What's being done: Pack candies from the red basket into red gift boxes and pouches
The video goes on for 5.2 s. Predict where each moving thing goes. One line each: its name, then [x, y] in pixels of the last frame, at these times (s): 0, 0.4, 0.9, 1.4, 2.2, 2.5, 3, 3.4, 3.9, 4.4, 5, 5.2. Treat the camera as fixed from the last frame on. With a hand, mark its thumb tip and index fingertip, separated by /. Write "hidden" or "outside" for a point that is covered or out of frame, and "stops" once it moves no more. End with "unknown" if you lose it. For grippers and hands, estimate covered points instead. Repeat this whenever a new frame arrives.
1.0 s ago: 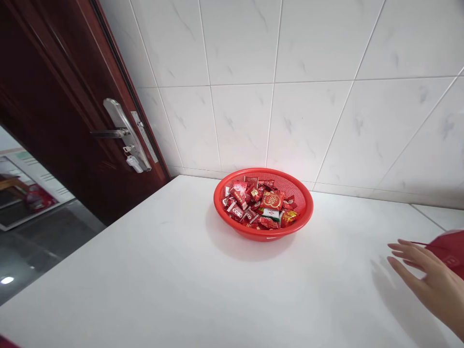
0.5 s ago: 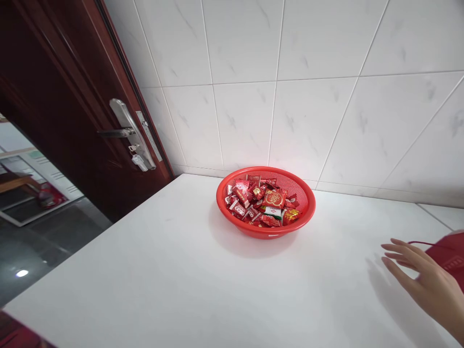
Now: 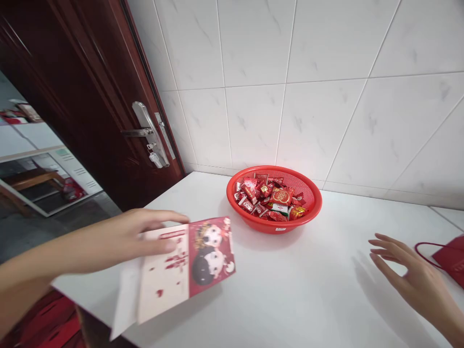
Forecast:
red and cream gift box with cartoon couple: [185, 263] [260, 272] [269, 292] [270, 305] [277, 253] [271, 258] stops
green and white candy packet: [280, 209] [280, 209] [280, 209] [280, 209] [280, 209] [280, 209] [280, 209] [279, 206] [273, 190] [280, 185] [289, 181] [283, 182]
dark red candy with white lettering: [247, 206] [247, 206] [247, 206] [247, 206] [247, 206] [247, 206] [247, 206] [247, 206] [247, 206] [252, 197] [265, 181] [269, 181]
left hand: [183, 235]/[187, 225] [280, 265]/[280, 246] [309, 242]/[301, 246] [265, 288]/[268, 300] [264, 235]/[272, 231] [265, 247]/[273, 266] [267, 207]/[274, 207] [256, 193]/[259, 193] [248, 196]/[254, 196] [254, 204]/[256, 202] [270, 183]/[270, 181] [271, 189]/[272, 179]
right hand: [371, 253]/[366, 248] [300, 277]/[296, 238] [281, 307]/[279, 274] [297, 296]/[283, 271] [289, 243]/[293, 252] [284, 251]/[279, 256] [298, 194]/[295, 197] [287, 218]/[272, 199] [275, 192]/[270, 192] [284, 187]/[281, 185] [288, 179]/[295, 178] [281, 179]/[285, 177]

